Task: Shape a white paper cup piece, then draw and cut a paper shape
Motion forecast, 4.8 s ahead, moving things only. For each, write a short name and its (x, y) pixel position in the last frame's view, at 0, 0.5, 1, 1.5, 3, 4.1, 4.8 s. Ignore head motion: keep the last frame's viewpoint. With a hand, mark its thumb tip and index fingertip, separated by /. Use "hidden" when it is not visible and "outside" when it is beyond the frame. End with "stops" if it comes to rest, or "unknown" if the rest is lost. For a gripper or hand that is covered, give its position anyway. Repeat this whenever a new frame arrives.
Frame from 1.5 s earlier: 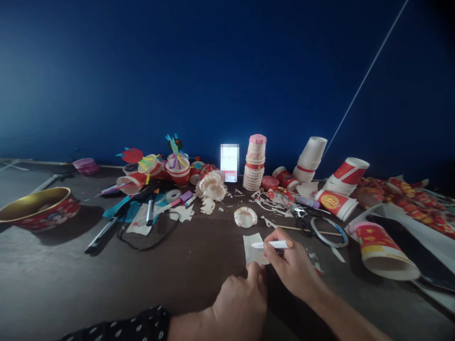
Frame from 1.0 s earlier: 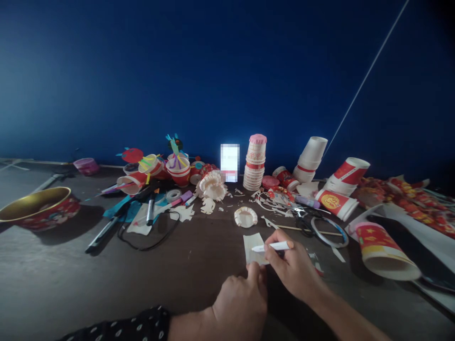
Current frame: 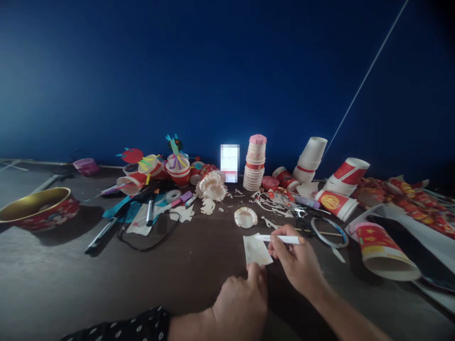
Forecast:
white marker pen: (280, 239) (275, 245) (273, 246) (274, 246) (296, 228) (281, 233) (278, 235)
left hand: (256, 289)/(261, 270) (255, 291)/(260, 271) (255, 290)/(261, 270) (255, 288)/(262, 269) (236, 233)/(240, 239) (257, 233)/(255, 224) (258, 233)/(258, 230)
right hand: (271, 237)/(272, 242) (268, 241)/(271, 250) (266, 243)/(268, 252) (268, 244)/(269, 252) (296, 221)/(290, 225) (284, 229)/(282, 234) (281, 230)/(284, 244)

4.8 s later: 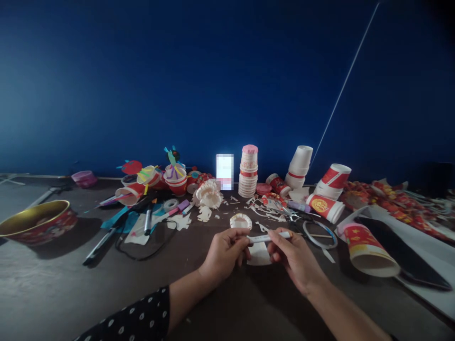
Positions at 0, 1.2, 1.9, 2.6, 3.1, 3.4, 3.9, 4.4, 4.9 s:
white marker pen: (267, 238) (266, 238) (311, 210) (308, 210) (311, 220) stops
black-handled scissors: (291, 222) (291, 222) (291, 222) (291, 222) (291, 222) (292, 223) (291, 223) (287, 225) (276, 232)
left hand: (250, 237)/(251, 234) (241, 230)/(246, 242) (242, 238)/(240, 237) (244, 252)/(247, 244) (245, 256)/(249, 244) (245, 259)/(251, 244) (249, 263)/(251, 243) stops
right hand: (270, 232)/(274, 246) (270, 233)/(274, 244) (304, 211)/(302, 205) (306, 221)/(306, 211) (298, 227)/(298, 216) (299, 228)/(294, 216) (298, 227)/(294, 220) (287, 223)/(283, 220) (273, 234)/(276, 228)

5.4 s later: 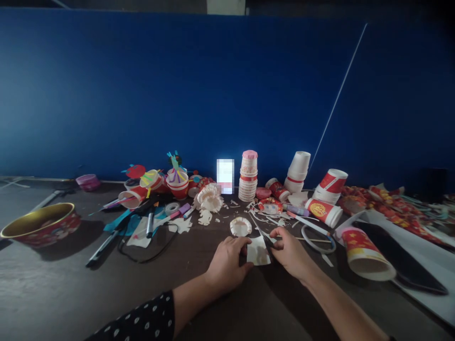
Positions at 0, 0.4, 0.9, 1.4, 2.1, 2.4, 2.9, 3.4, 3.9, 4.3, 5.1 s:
small white paper piece: (258, 252) (258, 241) (255, 237) (255, 235) (249, 230) (246, 227) (245, 226) (245, 226) stops
black-handled scissors: (266, 236) (270, 239) (269, 236) (270, 233) (273, 228) (268, 232) (262, 237) stops
left hand: (249, 266)/(252, 245) (249, 259)/(246, 236) (243, 241)/(246, 247) (246, 243)/(250, 246) (241, 237)/(244, 241) (239, 236)/(241, 240) (237, 235)/(240, 236) (238, 235)/(240, 236) (236, 232)/(238, 234) stops
right hand: (269, 247)/(270, 239) (269, 241)/(273, 233) (267, 241)/(272, 231) (265, 237)/(273, 230) (265, 233)/(270, 228) (262, 238)/(263, 234) (259, 246)/(258, 242) (260, 245)/(259, 244) (258, 249)/(258, 245) (259, 251)/(260, 246) (262, 254)/(261, 249)

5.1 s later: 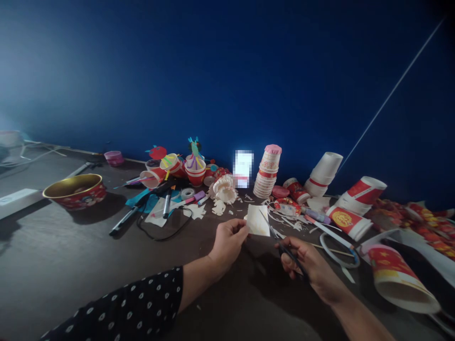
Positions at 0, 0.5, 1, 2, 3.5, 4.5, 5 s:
left hand: (249, 227)/(252, 230) (250, 228)/(252, 231) (252, 227)/(251, 231) (257, 233)/(249, 234) stops

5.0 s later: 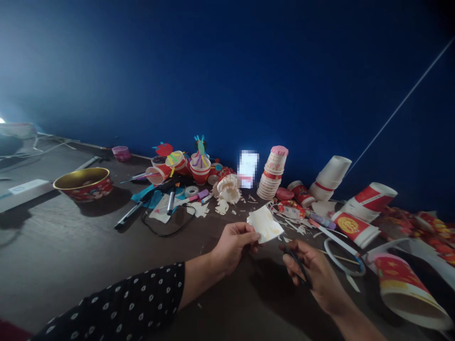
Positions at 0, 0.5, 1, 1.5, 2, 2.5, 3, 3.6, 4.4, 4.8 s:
small white paper piece: (265, 224) (266, 228) (266, 227) (266, 227) (266, 227) (264, 226) (264, 226) (264, 233) stops

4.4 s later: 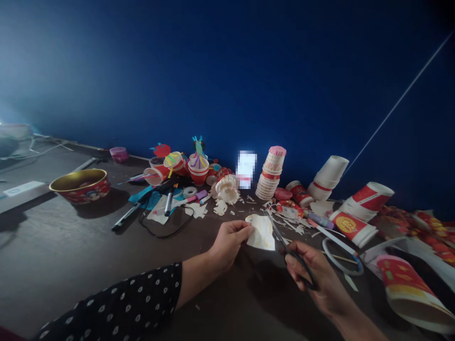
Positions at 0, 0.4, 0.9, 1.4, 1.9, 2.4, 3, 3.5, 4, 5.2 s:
right hand: (285, 255)/(286, 257) (286, 255)/(285, 257) (285, 255)/(284, 258) (286, 257)/(283, 258) (289, 260)/(285, 261) (290, 262)/(287, 264) (293, 262)/(291, 266) (294, 261)/(291, 263) (298, 262)/(291, 263) (295, 259)/(292, 260)

